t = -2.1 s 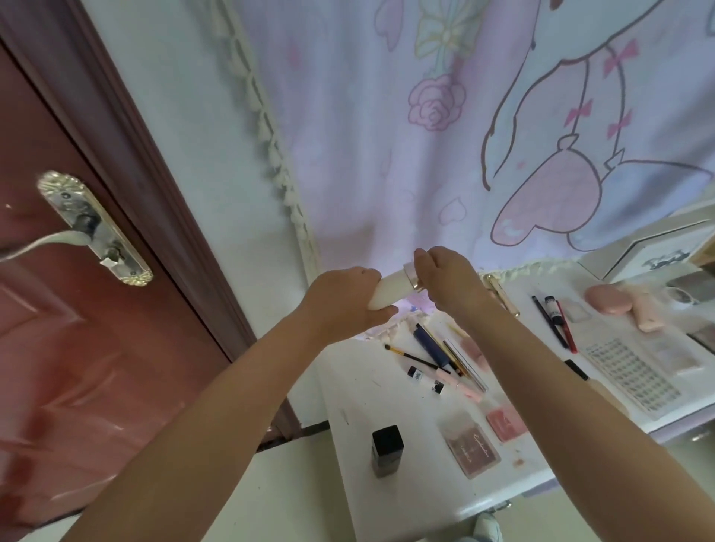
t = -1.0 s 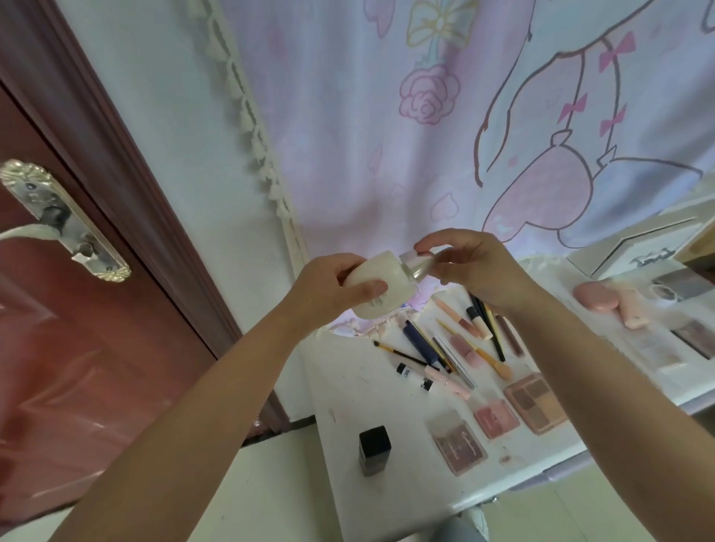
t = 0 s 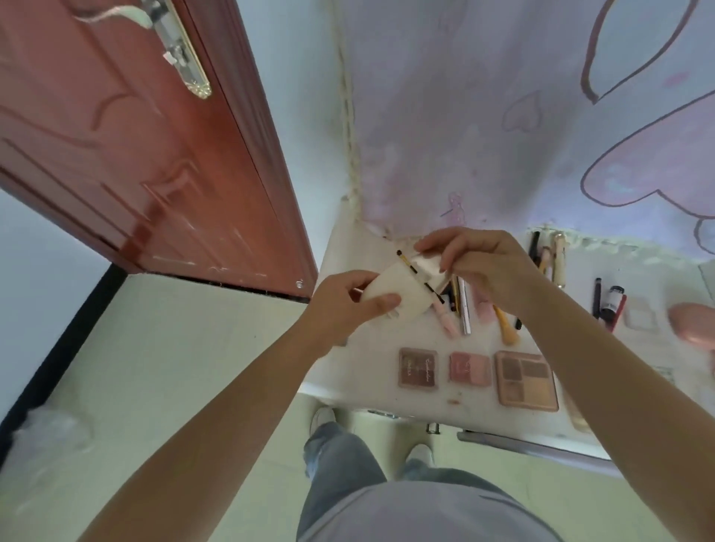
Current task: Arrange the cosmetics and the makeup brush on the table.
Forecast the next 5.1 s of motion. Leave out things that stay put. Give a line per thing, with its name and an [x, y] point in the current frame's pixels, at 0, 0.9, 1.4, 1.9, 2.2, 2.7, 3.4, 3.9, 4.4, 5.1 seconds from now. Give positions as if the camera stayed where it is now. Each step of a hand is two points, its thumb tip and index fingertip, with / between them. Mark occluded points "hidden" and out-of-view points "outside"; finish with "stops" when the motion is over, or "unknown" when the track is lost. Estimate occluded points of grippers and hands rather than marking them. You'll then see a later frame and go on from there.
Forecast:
white bottle with shiny cap: [407, 286] [399, 348] [366, 336] stops
small brown four-shade eyeshadow palette: [418, 368] [418, 368] [418, 368] [410, 369] [415, 370] [440, 384] [431, 377] [432, 379] [439, 372] [408, 384]
left hand: [400, 295]/[398, 283] [395, 356]/[391, 343] [345, 390]/[318, 364] [346, 393]/[319, 364] [350, 392]/[323, 368] [422, 383]/[423, 356] [425, 392]/[415, 379] [427, 398]/[419, 383] [434, 390]/[423, 374] [398, 404]/[391, 385]
right hand: [450, 269]/[442, 276] [402, 354]/[395, 327] [377, 332]/[369, 324] [406, 390]/[399, 338] [413, 390]/[399, 349] [449, 408]/[421, 360] [448, 396]/[430, 374] [448, 395]/[435, 377] [447, 388]/[435, 368] [420, 338]/[413, 350]

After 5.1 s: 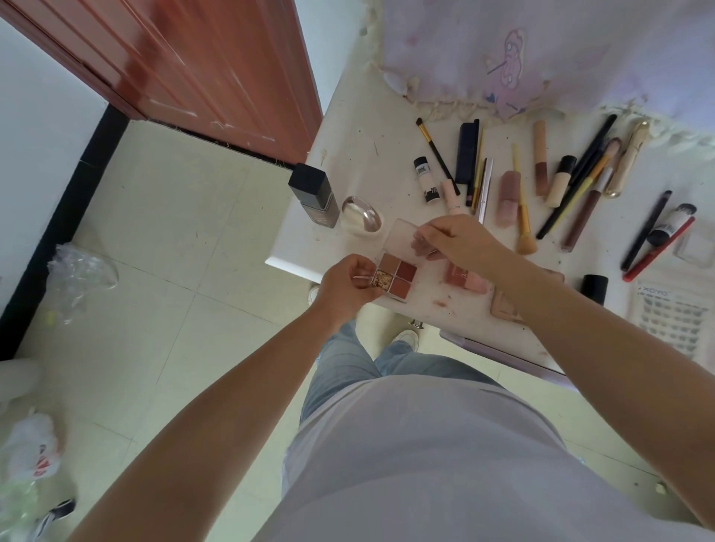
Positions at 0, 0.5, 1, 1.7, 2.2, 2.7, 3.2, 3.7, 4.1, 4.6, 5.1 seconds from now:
pink blush compact: [467, 278] [467, 278] [463, 272] [479, 266] [536, 227] [553, 227] [536, 236] [521, 265] [483, 287] [445, 294] [444, 291]
beige contour palette: [516, 302] [516, 302] [516, 302] [516, 302] [516, 302] [516, 302] [516, 302] [516, 302] [516, 302] [516, 302] [530, 297]
left hand: [380, 294]/[376, 274] [382, 284]/[372, 268] [376, 276]/[372, 270] [454, 286]/[472, 239] [485, 235]/[507, 219] [505, 209]/[496, 222] [507, 243]/[527, 203] [496, 268]/[516, 228] [447, 305]/[464, 259] [428, 306]/[421, 298] [425, 300]/[420, 295]
right hand: [420, 229]/[410, 241] [434, 220]/[430, 205] [465, 293]/[465, 254] [478, 290]/[475, 236] [554, 239]/[575, 200] [558, 224]/[550, 224] [536, 254]/[558, 233] [525, 253]/[521, 257] [533, 239]/[511, 262] [472, 245]/[468, 262] [509, 286]/[516, 250]

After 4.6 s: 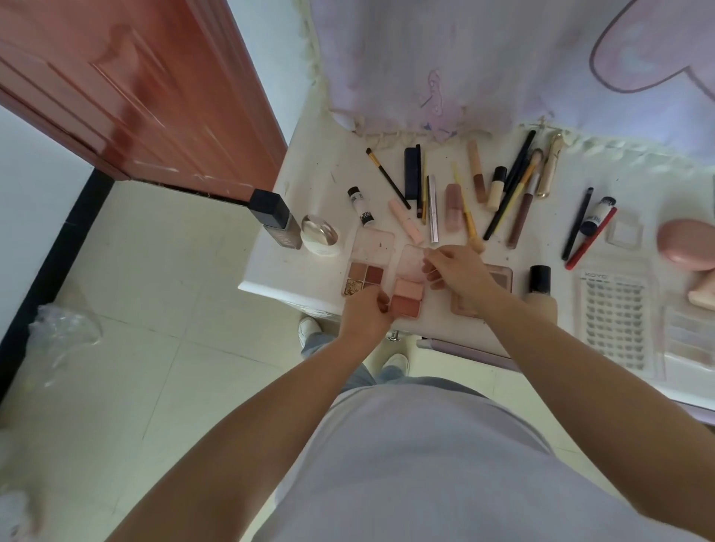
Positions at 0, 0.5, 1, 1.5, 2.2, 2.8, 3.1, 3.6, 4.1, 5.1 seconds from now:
beige contour palette: [483, 292] [480, 289] [476, 294] [478, 299] [489, 308] [462, 307] [468, 326] [495, 334] [523, 349] outside
beige foundation bottle with round black cap: [540, 298] [540, 298] [540, 298] [540, 298] [540, 298] [540, 298] [540, 298] [576, 331] [587, 340] [681, 347]
left hand: [392, 311]/[386, 305] [388, 305]/[385, 301] [422, 305]/[423, 277] [422, 310]/[427, 290] [440, 326]/[459, 274] [431, 335]/[435, 296] [437, 345]/[425, 306] [444, 334]/[429, 333] [486, 338]/[469, 324] [588, 329]/[548, 296]
right hand: [425, 250]/[422, 265] [463, 284]/[465, 251] [469, 322]/[466, 261] [459, 327]/[465, 271] [465, 330]/[456, 284] [515, 251]/[489, 264] [501, 252]/[487, 270] [521, 268]/[526, 247] [532, 285]/[544, 282] [602, 270]/[617, 297]

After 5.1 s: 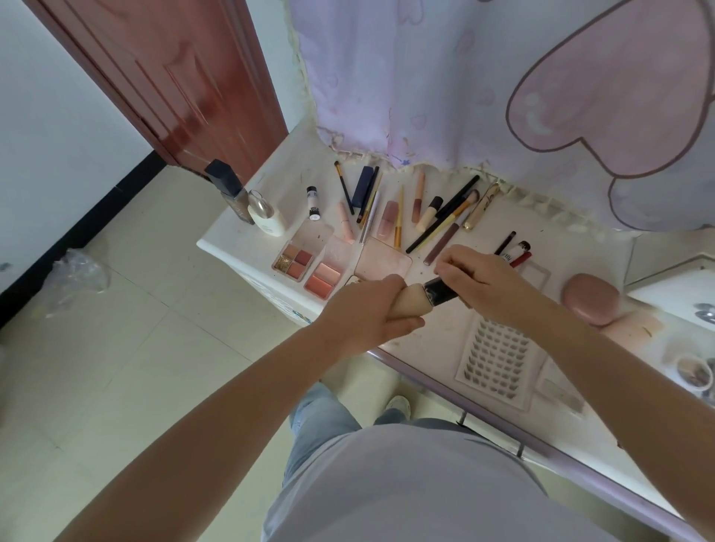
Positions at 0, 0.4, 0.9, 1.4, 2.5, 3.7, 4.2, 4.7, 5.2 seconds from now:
clear false eyelash case: [498, 359] [498, 359] [498, 359] [498, 359] [498, 359] [496, 350] [536, 317] [507, 263] [520, 265]
left hand: [423, 315]/[407, 287] [399, 322]/[388, 292] [397, 338]/[384, 306] [409, 323]/[392, 291] [408, 328]/[401, 308] [393, 294]/[382, 264] [477, 245]/[481, 252] [446, 238]/[462, 231] [459, 212]/[460, 219]
right hand: [434, 263]/[442, 288] [434, 305]/[428, 283] [436, 275]/[431, 288] [440, 300]/[428, 285] [457, 305]/[453, 287] [453, 332]/[501, 293] [496, 331]/[523, 238] [499, 320]/[499, 230] [514, 277]/[482, 234]

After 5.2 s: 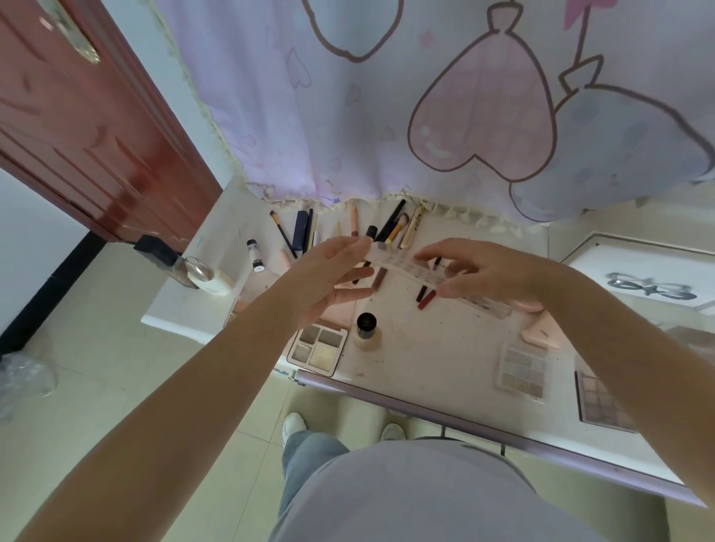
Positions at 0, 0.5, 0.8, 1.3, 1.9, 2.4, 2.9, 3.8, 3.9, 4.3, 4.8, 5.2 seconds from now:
clear false eyelash case: [436, 278] [415, 275] [417, 262] [402, 294] [401, 296] [407, 299] [402, 297] [387, 270] [385, 240] [373, 251] [391, 307] [403, 344]
left hand: [371, 243]/[377, 248] [369, 259]/[357, 250] [362, 236]/[344, 211] [358, 256]/[362, 267] [361, 257]/[371, 275] [365, 263]/[375, 275] [357, 270]/[359, 263] [334, 241]/[340, 229] [335, 234]/[324, 213] [347, 261]/[329, 208] [373, 304]/[373, 245] [380, 335]/[381, 300]
right hand: [429, 291]/[400, 257] [412, 284]/[381, 263] [424, 276]/[385, 249] [395, 298]/[375, 289] [399, 291]/[422, 305] [399, 297]/[422, 310] [396, 304]/[378, 282] [426, 235]/[421, 203] [431, 230]/[428, 207] [408, 258]/[403, 256] [399, 328]/[358, 268] [455, 285]/[436, 292]

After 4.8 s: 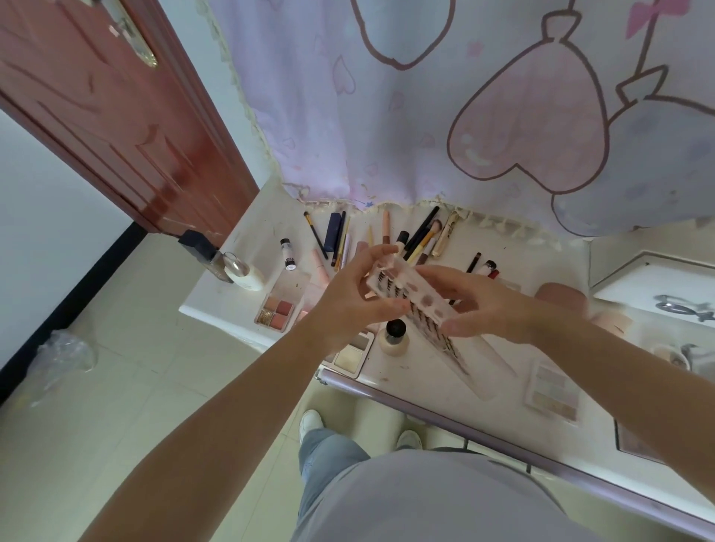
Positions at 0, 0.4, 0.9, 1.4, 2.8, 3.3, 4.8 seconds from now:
clear false eyelash case: [430, 320] [435, 355] [468, 386] [462, 393] [460, 381] stops
small translucent pale palette: [554, 391] [554, 391] [554, 391] [554, 391] [554, 391] [556, 401] outside
left hand: [410, 314]/[411, 254] [410, 344]/[412, 309] [438, 406]/[427, 352] [430, 418]/[413, 372] [426, 405]/[409, 364] [443, 416]/[439, 402] [567, 428]/[566, 414]
right hand: [434, 340]/[394, 277] [491, 299]/[470, 305] [501, 301]/[493, 306] [475, 288]/[480, 297] [509, 328]/[498, 311] [549, 422]/[538, 368] [609, 426]/[602, 405]

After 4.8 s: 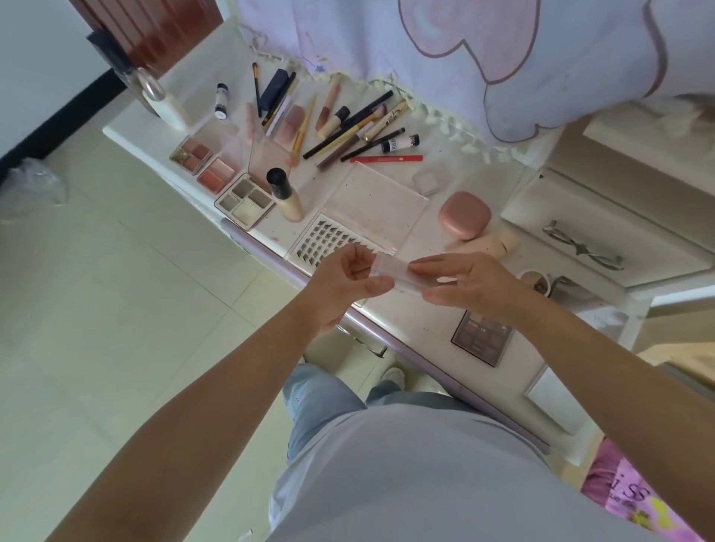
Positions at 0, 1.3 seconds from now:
small translucent pale palette: [401, 275] [419, 285]
left hand: [384, 289]/[378, 270] [395, 311]/[403, 265]
right hand: [414, 291]/[407, 266] [431, 313]/[423, 277]

